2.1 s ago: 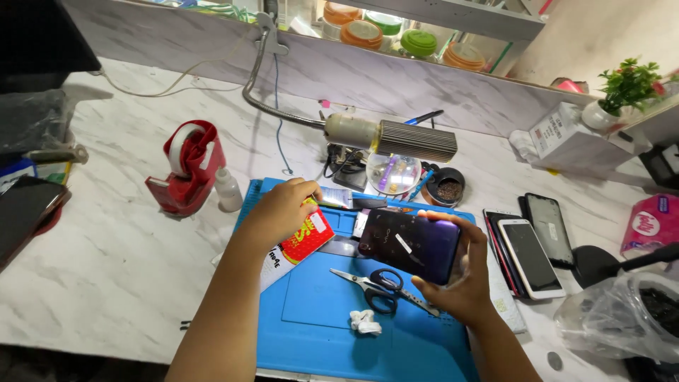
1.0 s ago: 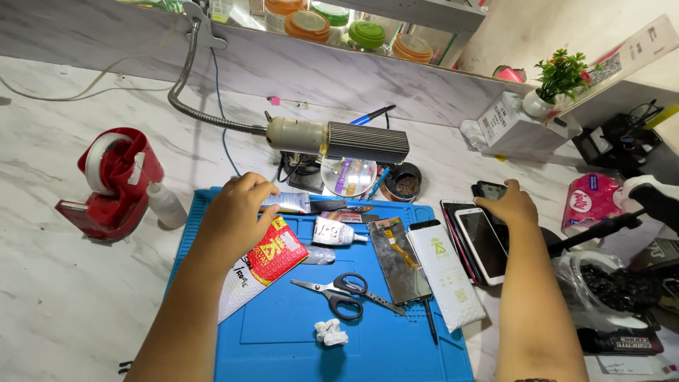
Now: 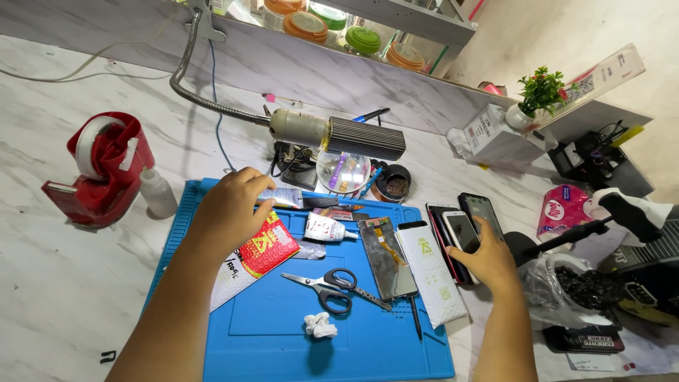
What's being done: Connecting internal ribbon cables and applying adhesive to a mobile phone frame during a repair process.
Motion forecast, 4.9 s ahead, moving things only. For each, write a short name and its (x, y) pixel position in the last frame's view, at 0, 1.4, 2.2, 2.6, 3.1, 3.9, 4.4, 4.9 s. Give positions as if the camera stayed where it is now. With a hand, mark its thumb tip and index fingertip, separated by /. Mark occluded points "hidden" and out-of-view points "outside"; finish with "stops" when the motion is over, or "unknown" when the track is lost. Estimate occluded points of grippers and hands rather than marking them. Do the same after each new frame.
small white smartphone: (463, 233) (497, 222) (487, 215) stops
red-edged smartphone: (441, 236) (441, 236) (451, 231) (520, 214) (494, 217) stops
smartphone with white front and black back: hidden hidden hidden (455, 243) (455, 243) (452, 210) (437, 246) (346, 273)
left hand: (269, 201)/(272, 187) (274, 204)/(275, 193) (271, 200)/(273, 190) (270, 203)/(271, 190) (267, 202)/(269, 190) (274, 206)/(278, 195) (363, 255)/(371, 218) (325, 220)/(378, 244)
right hand: (448, 251)/(475, 220) (477, 231)/(513, 219) (435, 238)/(461, 220) (494, 218)/(524, 204) (475, 220)/(500, 210) (454, 233)/(462, 221) (458, 242)/(467, 211) (358, 264)/(369, 253)

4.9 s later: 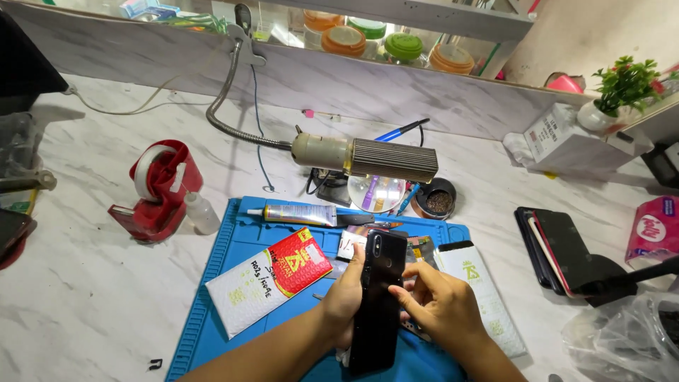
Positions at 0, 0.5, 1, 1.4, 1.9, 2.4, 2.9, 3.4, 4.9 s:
smartphone with white front and black back: (378, 300) (388, 313) (390, 295) (376, 270) (374, 266) (361, 255) (354, 255) (334, 240) (331, 260)
left hand: (356, 243)/(414, 270) (390, 272)/(405, 250) (380, 255)/(369, 229) (356, 236)/(344, 221) (355, 233)/(337, 216) (368, 236)/(325, 200) (357, 228)/(328, 200) (322, 206)/(310, 193) (354, 239)/(319, 185)
right hand: (390, 292)/(402, 280) (393, 322)/(405, 289) (422, 298)/(406, 277) (418, 323)/(406, 296) (415, 317)/(407, 296) (406, 323)/(391, 286) (403, 317)/(394, 287) (405, 292)/(403, 266) (369, 230)/(365, 228)

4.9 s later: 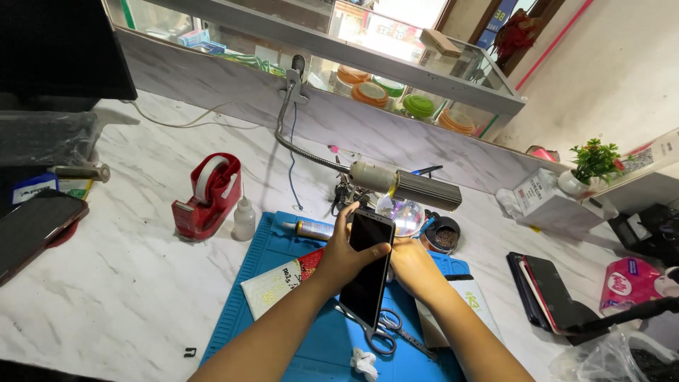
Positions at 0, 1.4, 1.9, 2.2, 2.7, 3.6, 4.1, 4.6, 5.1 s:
smartphone with white front and black back: (367, 267) (406, 276) (395, 286) (397, 288) (394, 280) (393, 282) (394, 279) (393, 284) (396, 288)
black-handled pry tool: hidden (497, 272) (463, 261) (488, 263) (480, 269) (474, 299) (477, 301) (480, 303) (483, 302)
left hand: (392, 249)/(358, 205) (399, 261)/(396, 252) (399, 250)/(389, 244) (407, 259)/(393, 241) (403, 255)/(386, 237) (401, 259)/(384, 240) (406, 264)/(380, 243) (413, 278)/(379, 254) (417, 282)/(384, 257)
right hand: (386, 253)/(382, 251) (466, 275)/(475, 272) (450, 279)/(452, 271) (483, 274)/(485, 280) (456, 277)/(448, 285) (427, 302)/(434, 293) (429, 299)/(442, 296) (433, 302)/(444, 296) (438, 300)/(449, 296)

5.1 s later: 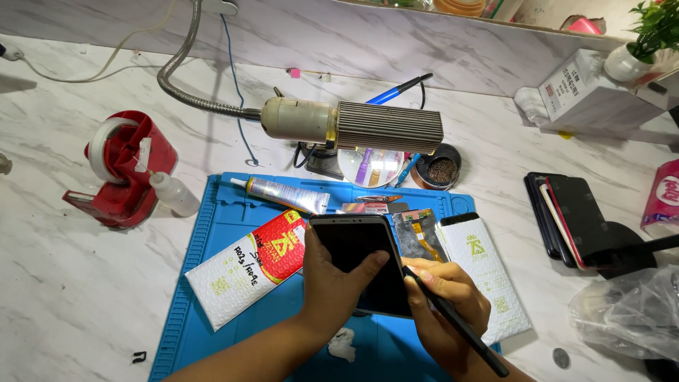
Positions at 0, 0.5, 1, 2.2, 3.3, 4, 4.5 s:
smartphone with white front and black back: (361, 265) (377, 280) (358, 252) (334, 234) (327, 227) (327, 231) (367, 272)
black-handled pry tool: (456, 322) (473, 326) (481, 299) (455, 307) (436, 301) (444, 315) (447, 327)
left hand: (386, 255)/(346, 223) (403, 275)/(362, 241) (355, 223)/(339, 197) (332, 211)/(307, 187) (325, 203)/(300, 182) (311, 198)/(303, 183) (369, 233)/(355, 211)
right hand: (411, 283)/(424, 279) (427, 285)/(444, 284) (430, 274)/(444, 264) (405, 286)/(415, 275) (394, 274)/(403, 271) (394, 295)/(408, 282) (400, 288)/(412, 283)

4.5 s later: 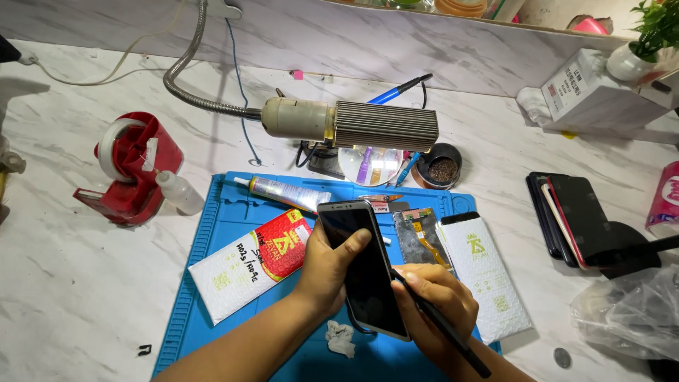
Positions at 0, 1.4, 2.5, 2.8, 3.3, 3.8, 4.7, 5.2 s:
smartphone with white front and black back: (364, 270) (341, 239) (355, 254) (358, 259) (354, 253) (347, 258) (331, 255) (337, 243)
black-handled pry tool: (441, 324) (432, 267) (451, 298) (453, 314) (445, 314) (462, 313) (398, 331) (413, 346)
left hand: (366, 232)/(353, 210) (341, 204)/(326, 184) (374, 241)/(344, 214) (378, 247)/(347, 218) (376, 249)/(332, 218) (350, 240)/(319, 218) (291, 199)/(302, 197) (311, 208)/(321, 193)
right hand: (396, 285)/(407, 280) (388, 266)/(392, 257) (399, 278)/(409, 270) (402, 284)/(410, 276) (396, 285)/(402, 279) (428, 292)/(414, 279) (357, 337)/(363, 295) (372, 322)/(374, 302)

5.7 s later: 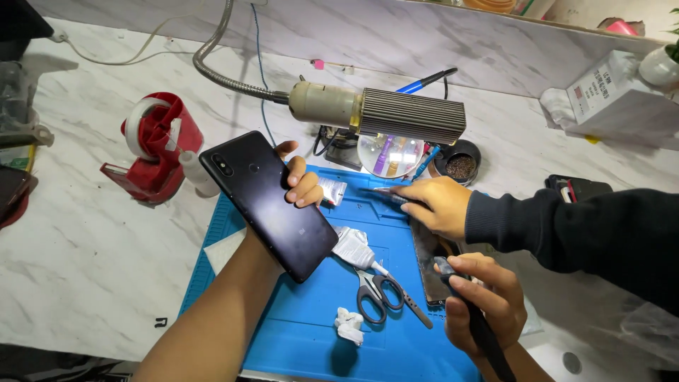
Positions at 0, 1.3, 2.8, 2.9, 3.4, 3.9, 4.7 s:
smartphone with white front and black back: (269, 206) (322, 218) (305, 206) (305, 206) (300, 208) (313, 210) (366, 220)
black-handled pry tool: (477, 324) (468, 303) (396, 273) (411, 264) (479, 250) (471, 260) (457, 264)
black-handled scissors: (371, 286) (371, 286) hidden (391, 248) (413, 260) stops
short white glue tube: (354, 248) (354, 248) (380, 224) (383, 222) (390, 231) stops
left hand: (268, 162)/(294, 144) (305, 157)/(330, 174) (305, 172)/(332, 169) (306, 172)/(334, 170) (304, 172)/(333, 174) (308, 164)/(330, 176) (381, 202)/(354, 189)
right hand: (455, 302)/(457, 281) (442, 274)/(440, 259) (393, 247)/(376, 238) (403, 243)/(388, 233) (468, 216)/(453, 211) (451, 233)/(446, 212) (417, 251)/(415, 236)

